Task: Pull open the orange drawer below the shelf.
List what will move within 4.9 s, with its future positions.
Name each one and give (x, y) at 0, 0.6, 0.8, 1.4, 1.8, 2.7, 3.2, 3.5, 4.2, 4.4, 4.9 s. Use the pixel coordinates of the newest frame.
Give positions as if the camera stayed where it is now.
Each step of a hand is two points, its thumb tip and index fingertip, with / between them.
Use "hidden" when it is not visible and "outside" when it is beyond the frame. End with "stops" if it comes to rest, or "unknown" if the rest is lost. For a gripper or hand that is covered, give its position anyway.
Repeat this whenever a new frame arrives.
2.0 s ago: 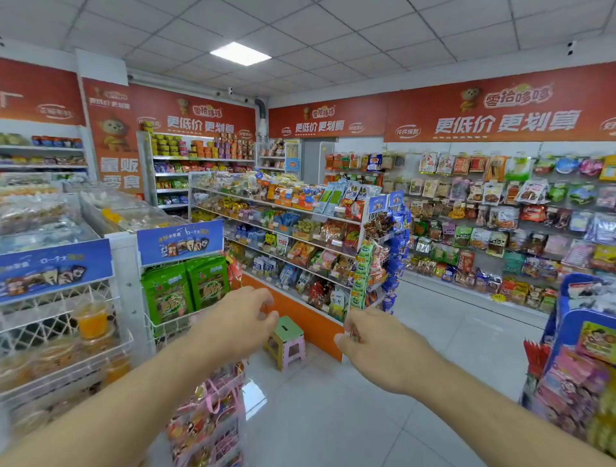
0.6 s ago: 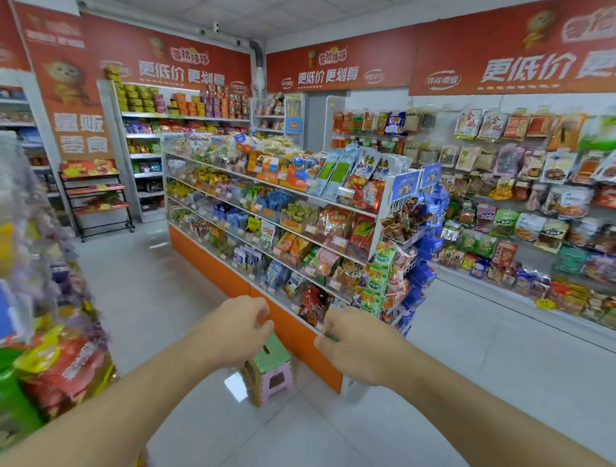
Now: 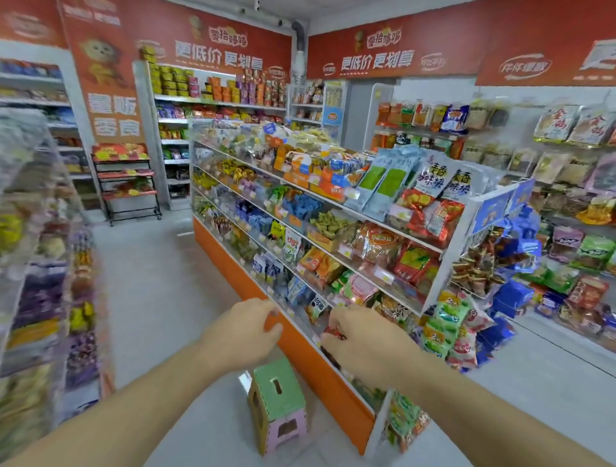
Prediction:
left hand: (282, 321)/(278, 316) (169, 290)/(162, 287) (133, 286)/(127, 286) (51, 305)/(46, 310) (55, 355)/(45, 358) (141, 458)/outside (149, 453)/outside (168, 434)/(151, 450) outside outside (171, 446)/(163, 461)
right hand: (320, 331)/(332, 328) (208, 273)/(213, 272) (167, 272)/(170, 271) (64, 280)/(71, 277) (57, 317)/(57, 320) (143, 432)/(134, 440) (147, 439)/(133, 446) (161, 425)/(148, 429) (122, 463)/(107, 459) (123, 461)/(107, 461) (161, 434)/(152, 438)

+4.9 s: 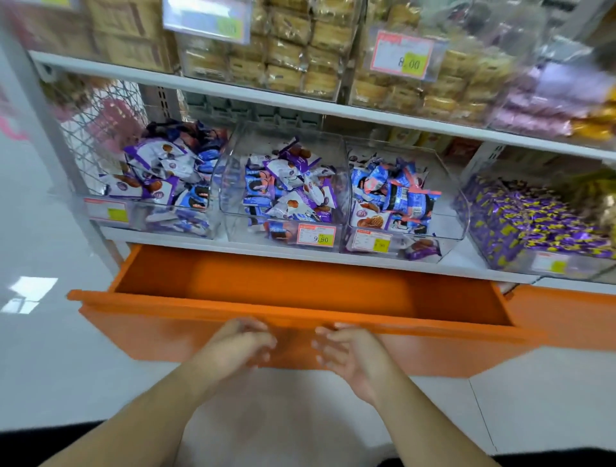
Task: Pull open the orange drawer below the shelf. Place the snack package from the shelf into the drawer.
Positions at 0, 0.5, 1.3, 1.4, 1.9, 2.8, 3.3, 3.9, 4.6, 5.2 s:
orange drawer: (303, 313) (306, 337) (298, 326) stops
purple and white cookie packet: hidden hidden hidden hidden hidden (276, 190) (316, 268) (353, 327) (371, 312) (371, 312)
pair of purple cookie packets: hidden hidden hidden hidden hidden (297, 166) (369, 265) (403, 341) (402, 314) (400, 313)
left hand: (280, 344)/(268, 328) (255, 381)/(262, 384) (241, 256)/(250, 220) (234, 232)/(241, 190) (231, 206)/(228, 164) (245, 198)/(241, 165) (316, 275)/(318, 253) (360, 327)/(362, 319) (369, 328)/(372, 307) (269, 225)/(279, 190)
right hand: (325, 339)/(329, 324) (332, 386)/(330, 385) (310, 272)/(305, 256) (304, 214)/(304, 192) (257, 178)/(265, 138) (285, 173)/(275, 150) (354, 271)/(355, 265) (403, 348)/(409, 344) (412, 330)/(408, 301) (332, 230)/(322, 204)

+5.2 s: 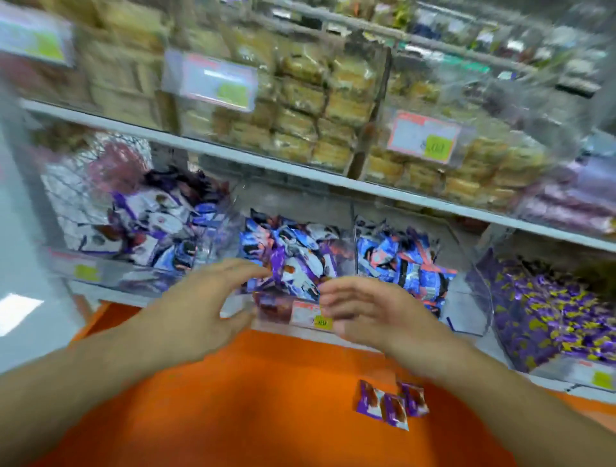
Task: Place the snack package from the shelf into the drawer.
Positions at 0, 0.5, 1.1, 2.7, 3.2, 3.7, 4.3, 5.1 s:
handful of purple cookie packets: (294, 270) (272, 262) (275, 261) (418, 432) (409, 449) stops
handful of blue and pink cookie packets: hidden (256, 237) (256, 237) (256, 237) (256, 237) (256, 237) (254, 236) (259, 222)
left hand: (256, 312)/(274, 269) (224, 282)/(222, 229) (226, 281)/(228, 238) (386, 440)/(380, 404) unknown
right hand: (332, 328)/(323, 292) (250, 271)/(277, 252) (278, 274)/(286, 269) (425, 442)/(409, 413) (421, 409)/(408, 377) (310, 304)/(299, 276) (243, 254)/(256, 221) (259, 242)/(267, 217)

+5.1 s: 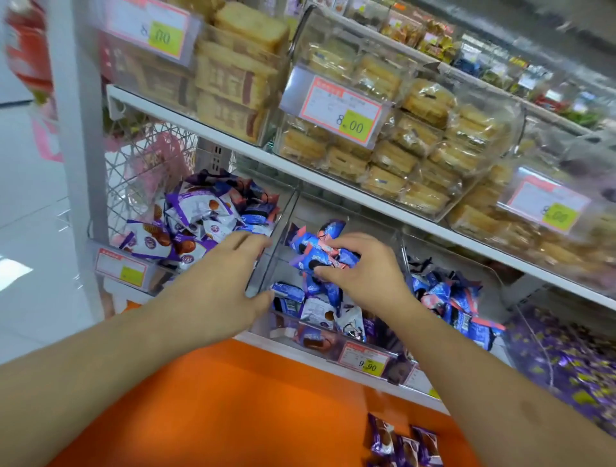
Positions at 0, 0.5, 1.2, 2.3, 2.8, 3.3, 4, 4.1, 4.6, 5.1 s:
handful of blue and pink cookie packets: (318, 248) (341, 376) (296, 423) hidden (281, 418) stops
pair of blue and white cookie packets: (339, 258) (421, 422) outside (336, 447) (192, 393) (153, 391) (176, 401) stops
purple and white cookie packets: hidden hidden (354, 293) (354, 293) (354, 293) (354, 293) (354, 293) (354, 293) (344, 299) (340, 294)
left hand: (279, 290)/(275, 232) (355, 437)/(376, 335) (301, 455)/(305, 404) unknown
right hand: (316, 270)/(326, 243) (365, 432)/(363, 375) outside/(396, 420) (329, 438)/(334, 412) (197, 390)/(200, 390) (163, 407)/(173, 389) (341, 308)/(346, 266) (335, 321)/(343, 266) (323, 324)/(318, 281) (318, 314)/(321, 293)

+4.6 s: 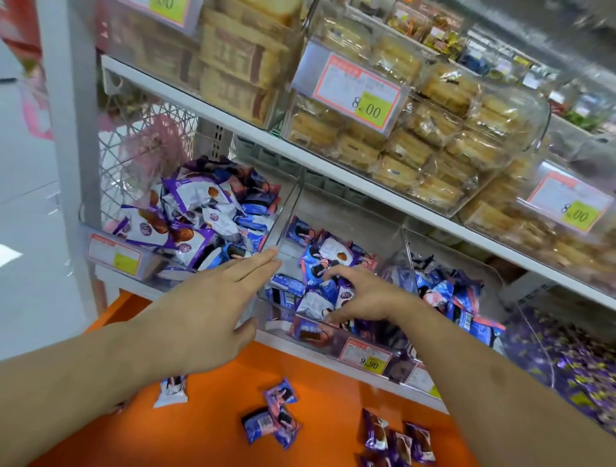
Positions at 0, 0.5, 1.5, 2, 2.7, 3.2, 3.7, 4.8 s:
blue and white cookie packet: hidden hidden (371, 379) (327, 388) (164, 390) (175, 372) (180, 383) (180, 383)
blue and white cookie packet: hidden (334, 292) (377, 304) (395, 380) (193, 420) (188, 424) stops
purple and white cookie packets: (345, 295) (341, 289) (424, 326) (442, 448) (206, 446) (238, 432) (304, 433) (403, 443)
blue and pink cookie packet: hidden hidden (355, 349) (311, 370) (177, 373) (185, 387) (269, 392) (277, 439)
left hand: (265, 314)/(280, 246) (267, 316)/(282, 248) (412, 410)/(401, 327) (359, 431)/(346, 363) (169, 427)/(161, 381) (186, 403)/(186, 388) (284, 416)/(282, 396) outside/(273, 443)
right hand: (325, 320)/(320, 275) (319, 309)/(322, 288) (396, 334)/(411, 307) (437, 415)/(438, 377) (180, 430)/(188, 410) (220, 434)/(226, 400) (297, 429)/(297, 411) (278, 458)/(278, 437)

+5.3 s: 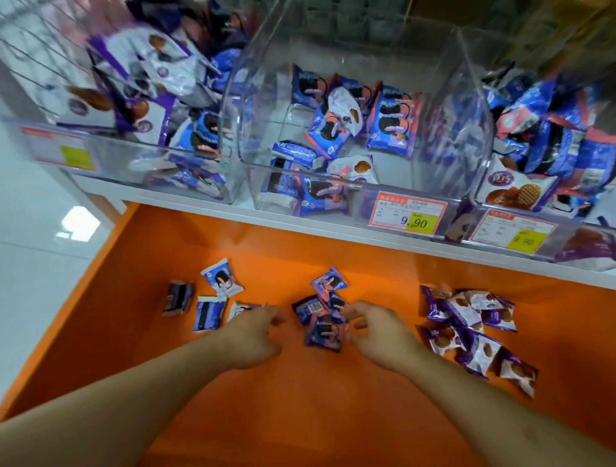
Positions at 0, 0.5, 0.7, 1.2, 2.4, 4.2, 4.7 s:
stack of blue and pink cookie packets: (394, 120) (394, 120) (394, 120) (380, 121) (346, 351) hidden hidden
left hand: (278, 346)/(287, 316) (301, 196)/(327, 146) (271, 159)/(261, 48) (251, 138)/(241, 28) (251, 210)/(272, 129) unknown
right hand: (347, 333)/(340, 313) (383, 225)/(370, 213) (374, 138)/(370, 92) (366, 141)/(386, 83) (323, 377)/(334, 315) (302, 132)/(316, 75) (308, 132)/(312, 78)

